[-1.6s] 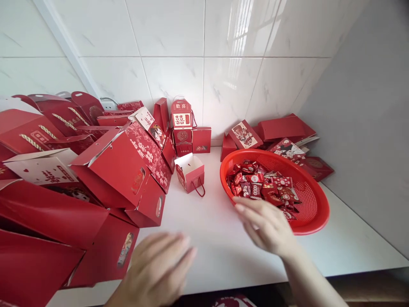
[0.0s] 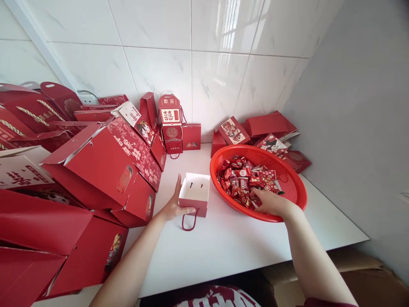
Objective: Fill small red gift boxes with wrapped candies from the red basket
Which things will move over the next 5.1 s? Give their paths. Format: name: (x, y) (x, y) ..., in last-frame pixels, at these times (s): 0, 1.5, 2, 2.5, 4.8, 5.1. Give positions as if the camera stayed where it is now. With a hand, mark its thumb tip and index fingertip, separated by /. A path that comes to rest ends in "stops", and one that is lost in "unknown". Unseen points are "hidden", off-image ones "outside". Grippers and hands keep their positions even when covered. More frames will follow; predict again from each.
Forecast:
small red gift box with cord handle: (194, 195) (190, 189) (191, 188) (192, 187) (187, 203) (184, 195)
left hand: (194, 209)/(177, 177) (193, 208)/(183, 175) (193, 205)/(183, 174) (193, 204)/(183, 175) (185, 214)/(175, 182) (167, 193)/(171, 180)
right hand: (257, 210)/(252, 201) (266, 171)/(263, 173) (252, 165)/(253, 171) (252, 175)/(252, 171) (197, 208)/(192, 203) (189, 204)/(201, 179)

